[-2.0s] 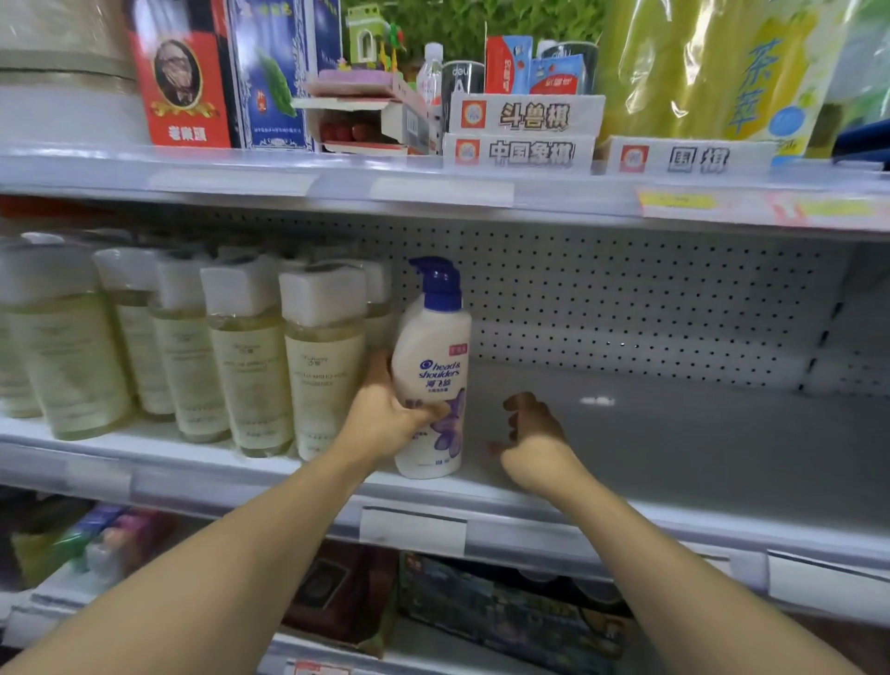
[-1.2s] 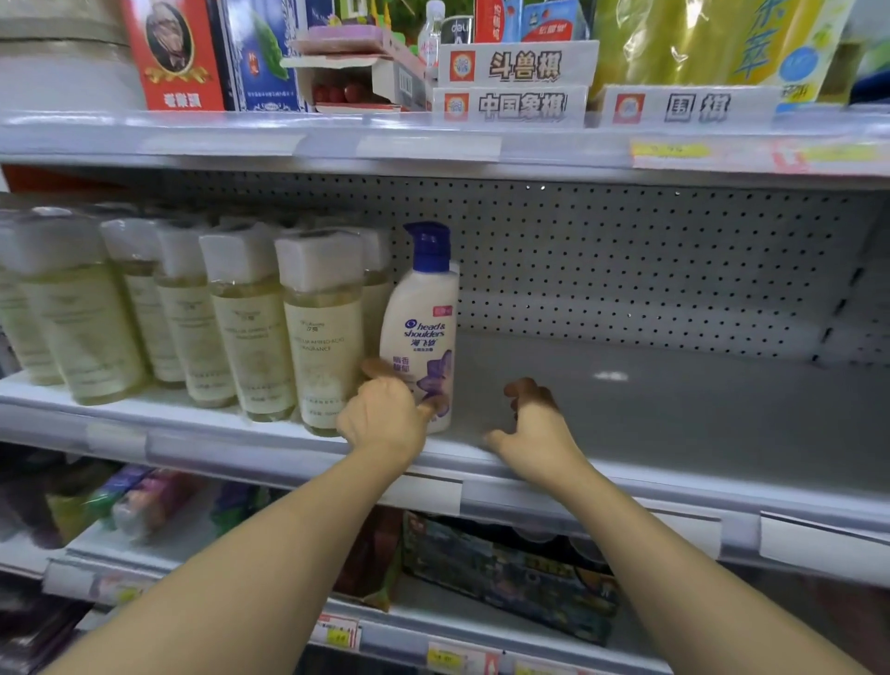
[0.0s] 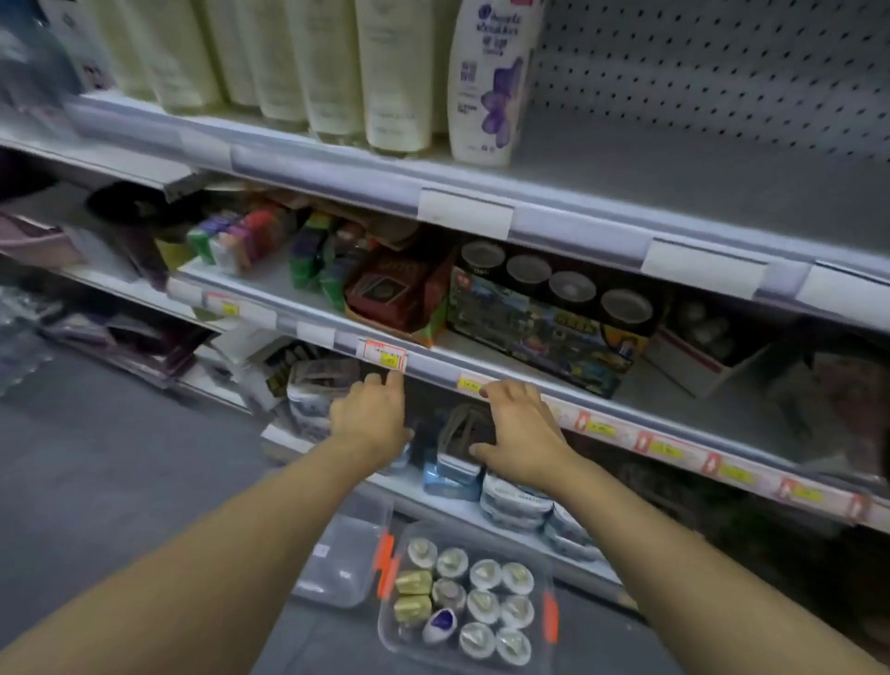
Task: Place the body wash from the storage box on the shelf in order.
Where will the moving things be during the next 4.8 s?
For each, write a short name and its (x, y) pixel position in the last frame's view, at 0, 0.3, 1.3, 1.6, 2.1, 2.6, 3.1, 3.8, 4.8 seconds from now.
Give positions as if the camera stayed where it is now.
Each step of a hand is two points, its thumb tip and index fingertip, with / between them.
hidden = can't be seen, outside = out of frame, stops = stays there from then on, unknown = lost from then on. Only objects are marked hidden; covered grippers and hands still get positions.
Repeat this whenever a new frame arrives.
white Head & Shoulders bottle with blue pump: (439, 628) (439, 628) (439, 628) (439, 628) (435, 630) (441, 601) (403, 595) (365, 603) (372, 582)
yellow pump bottle with cartoon figure: (412, 610) (412, 610) (412, 610) (412, 610) (412, 610) (412, 610) (412, 610) (407, 615) (418, 588)
left hand: (412, 427)/(392, 384) (401, 509)/(388, 470) (410, 637)/(401, 604) (419, 636)/(413, 608) (419, 640)/(415, 615) (432, 631)/(423, 594) (410, 616)/(397, 583) (377, 611)/(360, 593) (385, 582)/(369, 569)
right hand: (466, 439)/(480, 385) (465, 524)/(478, 477) (446, 649)/(459, 612) (443, 646)/(444, 608) (439, 633)/(445, 613) (453, 570)/(461, 567) (411, 558)/(416, 555) (429, 640)/(424, 609) (433, 580)/(441, 560)

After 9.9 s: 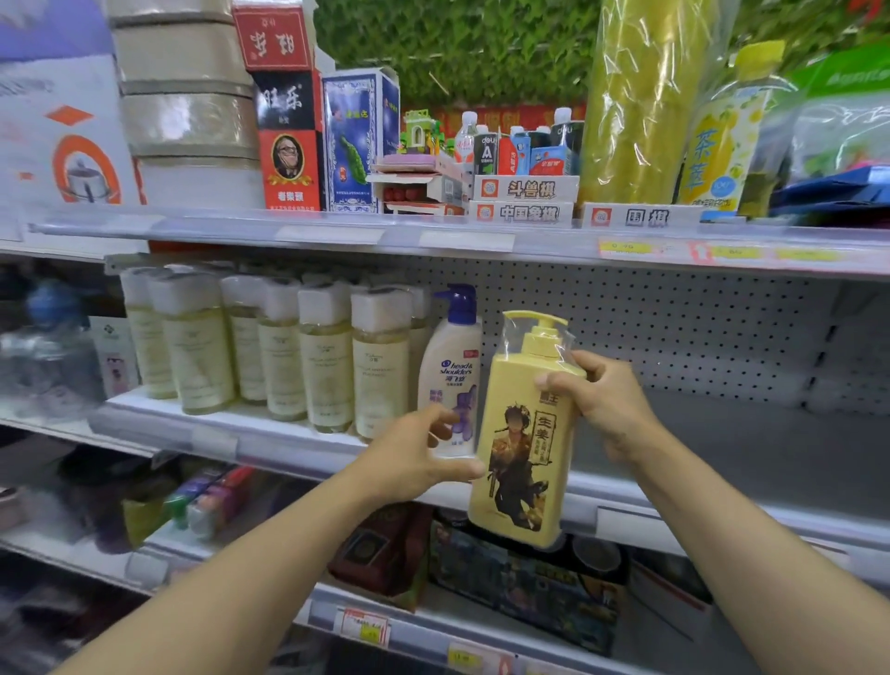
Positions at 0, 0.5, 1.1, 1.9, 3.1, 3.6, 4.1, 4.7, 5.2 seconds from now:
yellow pump bottle with cartoon figure: (527, 437) (497, 461) (587, 416) (626, 404) (632, 394) stops
white Head & Shoulders bottle with blue pump: hidden hidden hidden hidden (473, 376) (470, 383) (468, 381) (470, 382) (489, 391)
left hand: (486, 461)/(463, 411) (508, 506)/(485, 434) (572, 466)/(534, 426) (522, 498)/(501, 468) (421, 460)/(397, 431) (411, 460)/(391, 435) (420, 463)/(402, 438) (409, 464)/(393, 438) (422, 461)/(405, 434)
right hand: (533, 378)/(538, 367) (514, 400)/(500, 383) (594, 359)/(601, 346) (632, 370)/(634, 346) (472, 375)/(486, 372) (478, 380)/(489, 376) (470, 369)/(482, 373) (456, 380)/(465, 382) (484, 374)/(495, 379)

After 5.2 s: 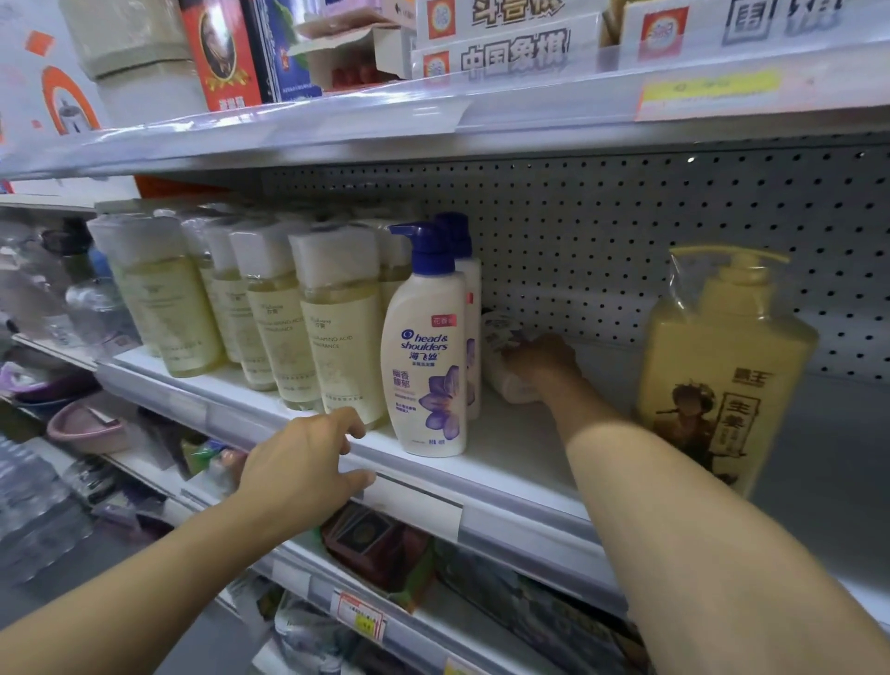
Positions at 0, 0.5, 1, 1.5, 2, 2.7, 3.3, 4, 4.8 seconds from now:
yellow pump bottle with cartoon figure: (720, 387) (720, 387) (720, 387) (720, 387) (720, 387) (720, 387) (720, 387) (720, 387) (577, 389)
white Head & Shoulders bottle with blue pump: (510, 362) (530, 391) (522, 394) (540, 336) (544, 338) (511, 317) (489, 307) hidden hidden
left hand: (381, 464)/(365, 423) (376, 471)/(360, 429) (368, 466)/(352, 422) (369, 465)/(353, 422) (373, 466)/(357, 422) (382, 461)/(366, 421) (372, 462)/(355, 421) (366, 495)/(359, 444) (432, 514)/(424, 459)
right hand: (501, 339)/(524, 344) (509, 385)/(534, 386) (500, 392)/(534, 382) (499, 394)/(532, 362) (516, 402)/(559, 370) (505, 367)/(531, 368) (493, 372)/(493, 359) (565, 432)/(587, 394) (571, 450)/(601, 436)

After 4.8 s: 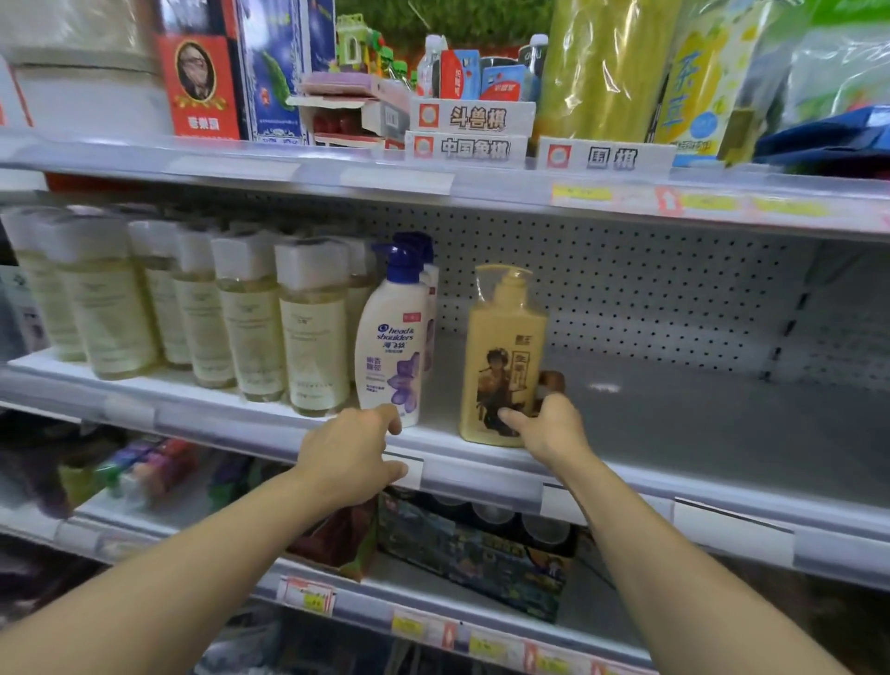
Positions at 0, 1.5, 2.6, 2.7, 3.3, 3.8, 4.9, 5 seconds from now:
yellow pump bottle with cartoon figure: (503, 366) (469, 331) stops
left hand: (412, 457)/(400, 421) (386, 508)/(371, 472) outside outside outside outside outside outside
right hand: (501, 408)/(518, 399) (451, 434)/(476, 390) outside outside outside outside outside outside

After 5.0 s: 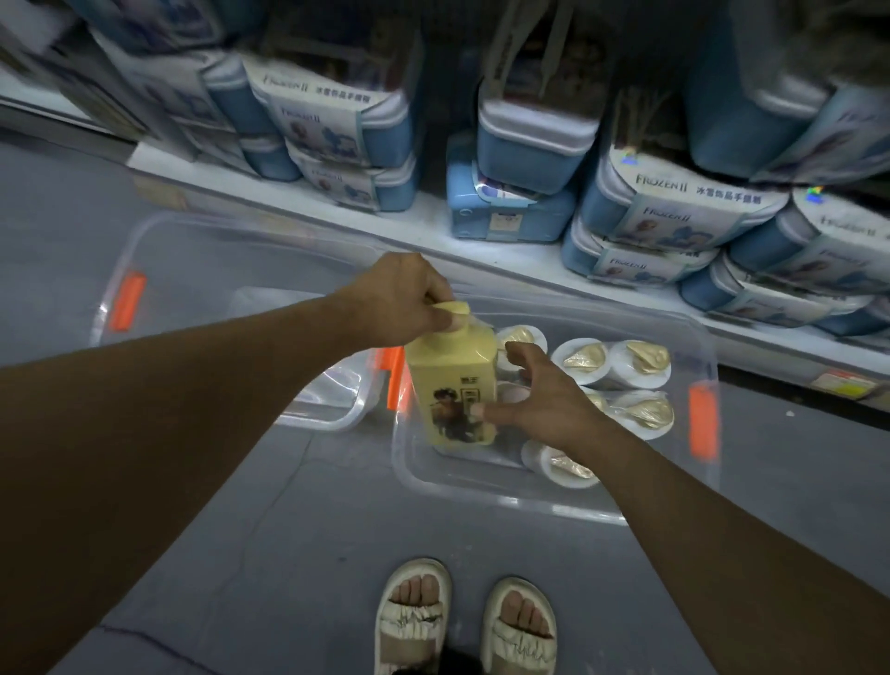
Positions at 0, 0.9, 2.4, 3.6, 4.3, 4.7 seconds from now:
yellow pump bottle with cartoon figure: (455, 381) (663, 419) hidden hidden hidden hidden
white bottle with red flower print and pink cap: (509, 397) (509, 397) (455, 256) hidden hidden hidden
left hand: (457, 316)/(455, 313) (501, 435)/(502, 372) (505, 194)/(439, 117) unknown
right hand: (470, 407)/(497, 343) (665, 351)/(637, 355) outside unknown

